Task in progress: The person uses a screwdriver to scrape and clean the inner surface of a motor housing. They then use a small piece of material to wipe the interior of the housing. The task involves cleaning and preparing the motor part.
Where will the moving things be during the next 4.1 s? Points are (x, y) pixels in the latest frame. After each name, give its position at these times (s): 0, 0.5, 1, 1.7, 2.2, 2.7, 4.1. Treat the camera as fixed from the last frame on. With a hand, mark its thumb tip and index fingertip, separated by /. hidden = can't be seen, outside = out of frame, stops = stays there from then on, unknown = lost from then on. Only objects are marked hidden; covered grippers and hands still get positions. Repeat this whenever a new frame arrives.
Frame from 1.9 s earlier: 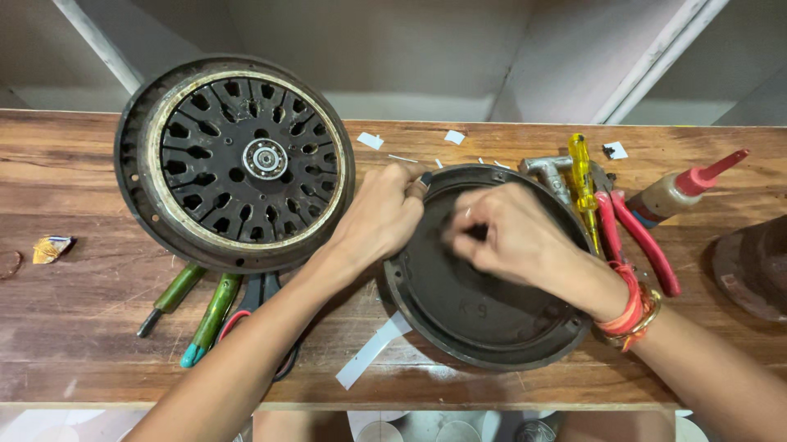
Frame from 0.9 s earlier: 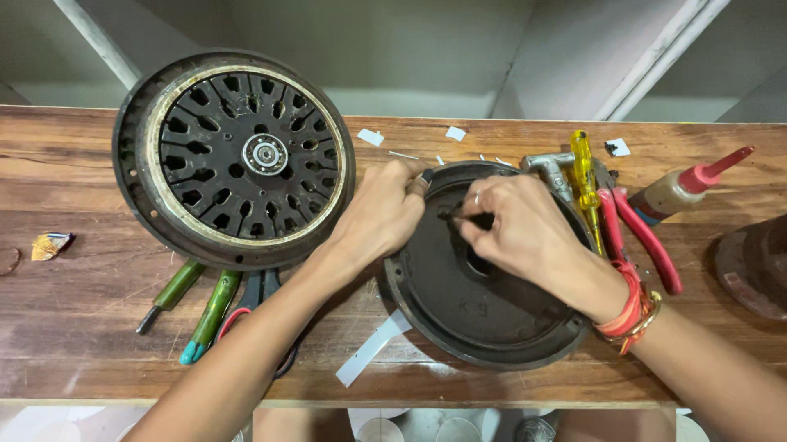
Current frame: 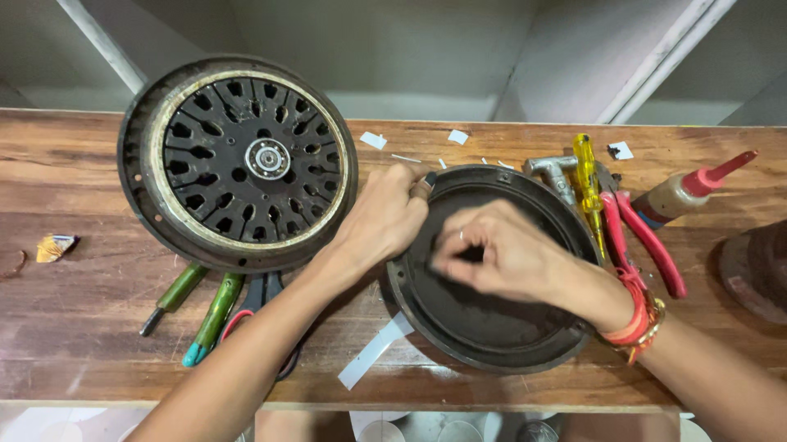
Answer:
small dark scrubbing piece: (428, 263) (446, 214) (425, 254) (436, 249) (425, 260) (450, 216) (466, 217)
right hand: (447, 261)/(448, 257) (458, 230)/(463, 220) (447, 257)/(449, 249) (448, 255)/(447, 249) (447, 258)/(450, 253) (462, 228)/(464, 218) (493, 218)/(482, 203)

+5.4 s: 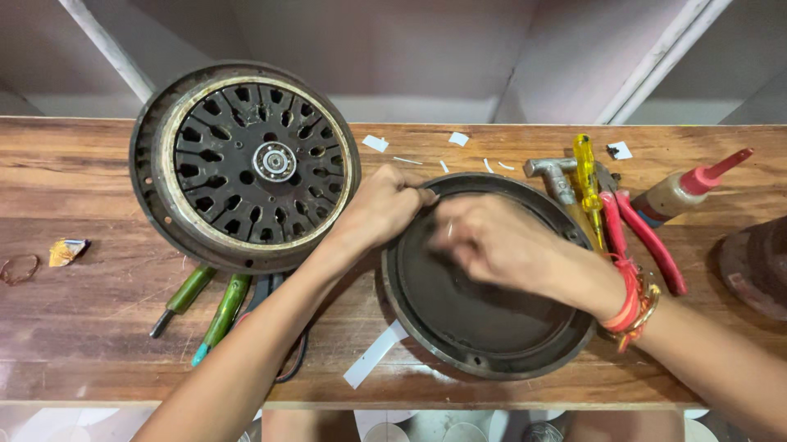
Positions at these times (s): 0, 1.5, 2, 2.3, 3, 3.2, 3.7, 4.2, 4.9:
small dark scrubbing piece: (430, 246) (411, 263) (431, 220) (432, 217) (411, 247) (413, 285) (413, 272) (408, 253) (408, 271)
right hand: (453, 257)/(430, 249) (445, 265)/(423, 259) (462, 233)/(447, 227) (447, 225)/(441, 216) (418, 259)/(412, 258) (418, 273)/(415, 274) (420, 261)/(419, 266) (421, 252)/(417, 253) (416, 269)/(410, 268)

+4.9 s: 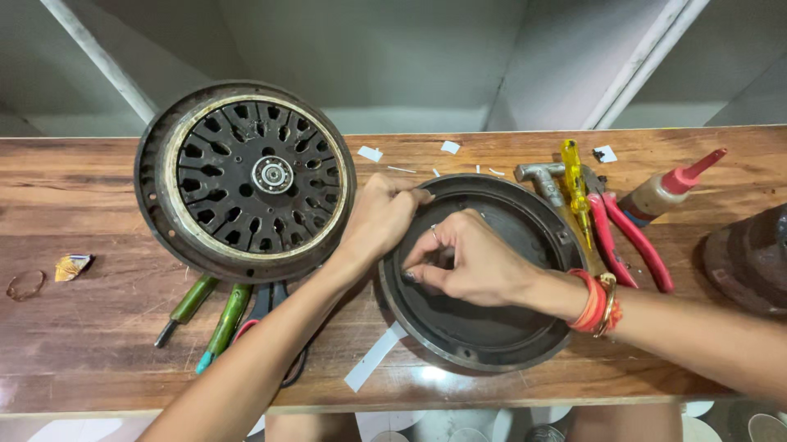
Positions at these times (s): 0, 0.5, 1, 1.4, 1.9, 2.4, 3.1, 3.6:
small dark scrubbing piece: (408, 274) (410, 274) (410, 246) (414, 242) (417, 256) (438, 240) (442, 240) (418, 259)
right hand: (416, 272)/(410, 270) (415, 271)/(413, 272) (420, 251)/(418, 253) (429, 245)/(420, 237) (440, 246)/(429, 243) (455, 240)/(441, 235) (446, 249)/(440, 241) (441, 262)/(434, 252)

